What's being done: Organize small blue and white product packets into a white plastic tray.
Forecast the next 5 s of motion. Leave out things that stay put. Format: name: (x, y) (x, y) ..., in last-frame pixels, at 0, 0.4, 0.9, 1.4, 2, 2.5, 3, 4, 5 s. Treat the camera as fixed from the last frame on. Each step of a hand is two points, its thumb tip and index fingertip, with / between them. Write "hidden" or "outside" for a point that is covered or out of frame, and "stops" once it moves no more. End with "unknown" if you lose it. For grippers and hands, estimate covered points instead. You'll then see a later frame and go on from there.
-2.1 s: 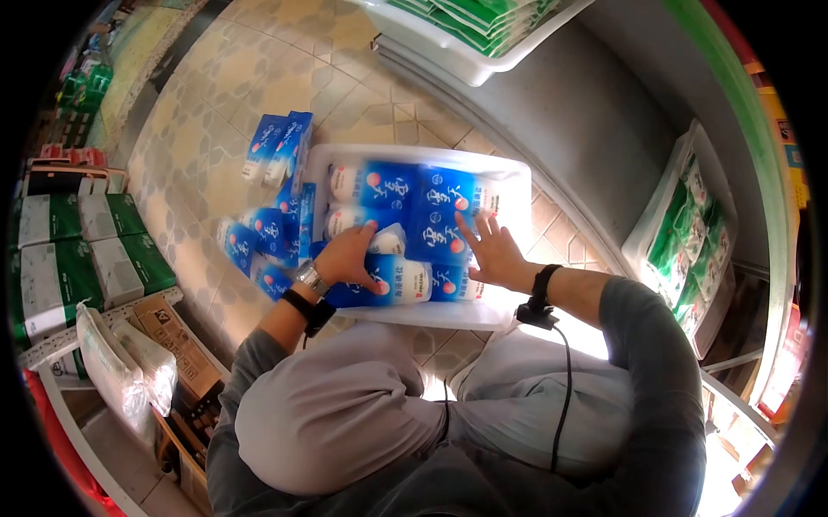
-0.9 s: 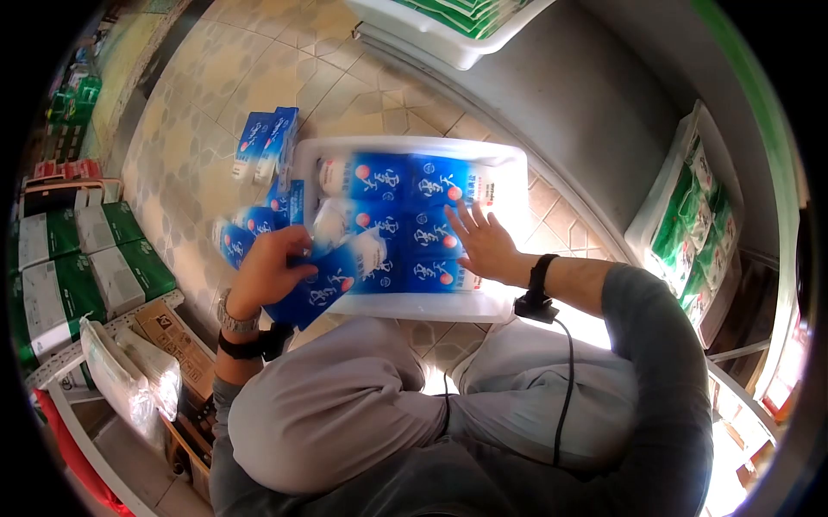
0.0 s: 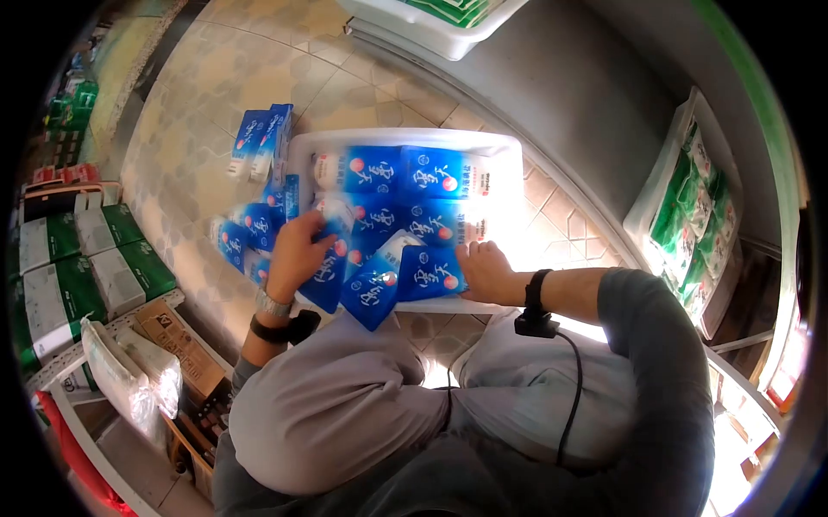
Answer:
blue and white salt packet: (327, 256) (326, 252) (329, 272) (337, 280) (337, 277) (341, 275) (338, 273) hidden (343, 261)
blue and white salt packet: (379, 280) (379, 280) (370, 271) (376, 260) (379, 257) (385, 260) (384, 261) (351, 244) (451, 174)
blue and white salt packet: hidden hidden hidden hidden hidden hidden hidden (339, 265) (406, 276)
left hand: (331, 238)/(321, 228) (325, 241)/(320, 229) (360, 268)/(350, 246) (361, 272)/(353, 258) (359, 267)/(352, 257) (374, 273)/(360, 264) (373, 274)/(356, 271) (337, 254)/(344, 254) (396, 312)/(417, 264)
right hand: (463, 295)/(467, 252) (465, 285)/(472, 252) (465, 285)/(471, 252) (463, 289)/(441, 246) (466, 291)/(443, 249) (466, 289)/(442, 250) (467, 290)/(446, 247) (417, 276)/(425, 266) (480, 167)/(468, 148)

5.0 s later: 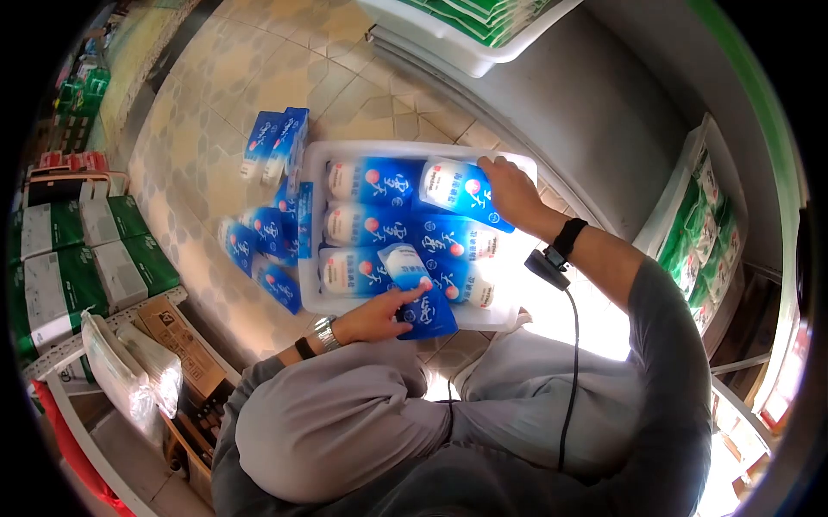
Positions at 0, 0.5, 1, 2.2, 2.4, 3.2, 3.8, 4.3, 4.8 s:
blue and white salt packet: (417, 291) (436, 298) (437, 281) (453, 238) (452, 237) (447, 239) (458, 235) stops
blue and white salt packet: (235, 243) (235, 243) (235, 243) (235, 243) (236, 243) (257, 270) (470, 295) (450, 285) (448, 288)
left hand: (406, 326)/(429, 280) (405, 289)/(443, 271) (404, 287)/(423, 249) (270, 235)/(262, 223) (254, 258)/(228, 238) (241, 265)/(236, 257) (463, 328)/(476, 314) (394, 303)/(403, 281) (286, 278)/(276, 286)
right hand: (495, 186)/(484, 167) (458, 229)/(463, 212) (468, 279)/(472, 270) (494, 256)/(483, 219) (494, 257)/(483, 222) (476, 255)/(463, 226) (484, 297)/(471, 264) (478, 288)/(460, 269) (479, 294)/(463, 279)

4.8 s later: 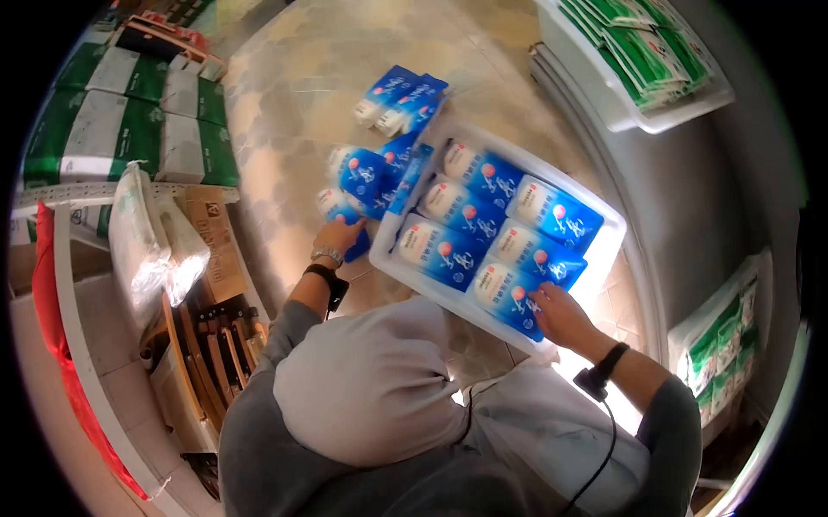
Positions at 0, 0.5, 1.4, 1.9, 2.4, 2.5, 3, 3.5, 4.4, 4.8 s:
blue and white salt packet: (343, 220) (286, 250) (464, 185) (473, 173) stops
blue and white salt packet: (397, 150) (397, 150) (397, 150) (397, 150) (397, 150) (398, 149) (399, 141) (427, 129) (453, 213) (457, 210)
blue and white salt packet: hidden hidden hidden hidden hidden hidden hidden (440, 142) (459, 237) (463, 238)
left hand: (360, 224)/(343, 228) (300, 235)/(295, 238) (436, 221)/(444, 211) (475, 200)/(507, 167) (492, 186)/(479, 142) (465, 146)/(451, 117) (426, 123)/(415, 122) (387, 132)/(407, 125) (444, 260)/(477, 213) (447, 241)/(482, 213)
right hand: (540, 316)/(533, 297) (552, 317)/(545, 300) (559, 318)/(552, 301) (555, 315)/(548, 300) (555, 313)/(548, 299) (555, 314)/(549, 300) (555, 316)/(548, 302) (554, 304)/(546, 292) (536, 294)/(529, 277) (544, 304)/(537, 289)

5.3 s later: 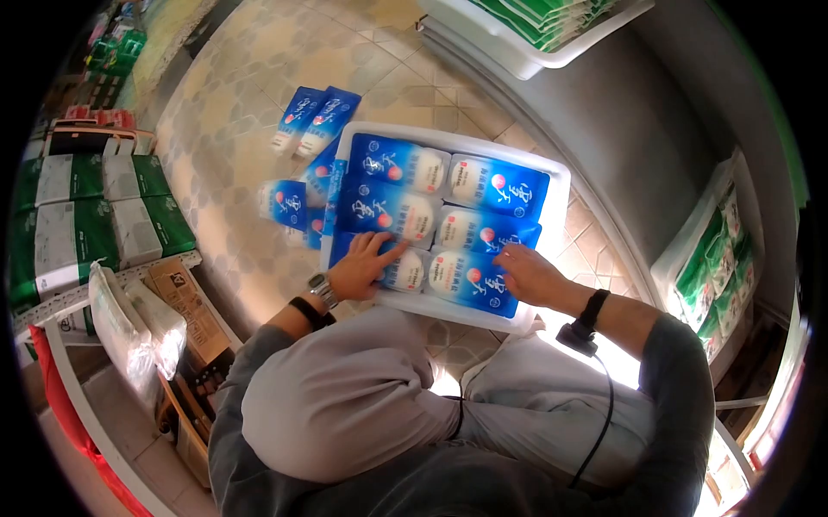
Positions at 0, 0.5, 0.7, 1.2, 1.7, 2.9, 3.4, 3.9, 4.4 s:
blue and white salt packet: (283, 202) (283, 202) (278, 197) (270, 194) hidden (377, 151) (406, 165) stops
left hand: (375, 280)/(407, 244) (328, 219)/(317, 200) (301, 203)/(283, 195) (302, 201)/(282, 191) (287, 187)/(288, 180) (405, 169)/(395, 161) (410, 193)/(421, 154) (297, 178)/(292, 167) (434, 196)/(437, 175)
right hand: (509, 277)/(499, 265) (513, 276)/(501, 264) (511, 275)/(497, 263) (513, 278)/(501, 267) (504, 280)/(499, 268) (521, 284)/(511, 274) (521, 286)/(511, 276) (519, 292)/(509, 282) (468, 285)/(472, 274)

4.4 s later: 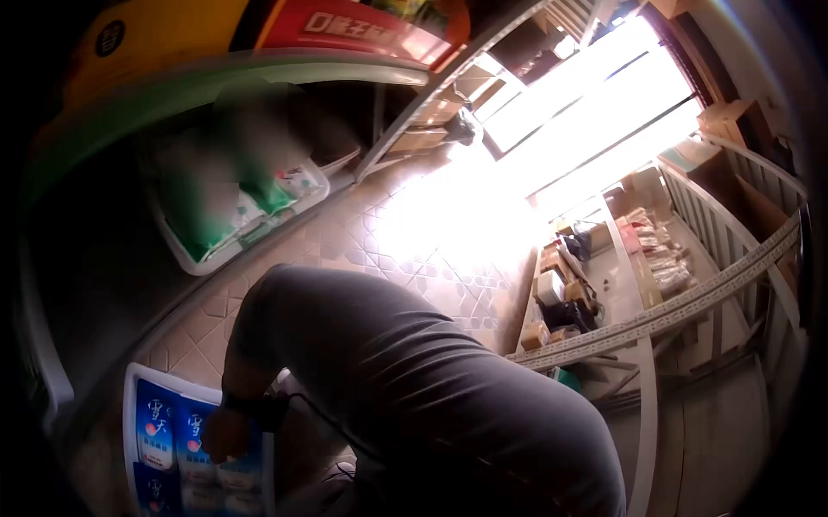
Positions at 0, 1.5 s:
left hand: (173, 482)/(157, 475) (232, 505)/(211, 495)
right hand: (235, 464)/(228, 456) (231, 477)/(240, 469)

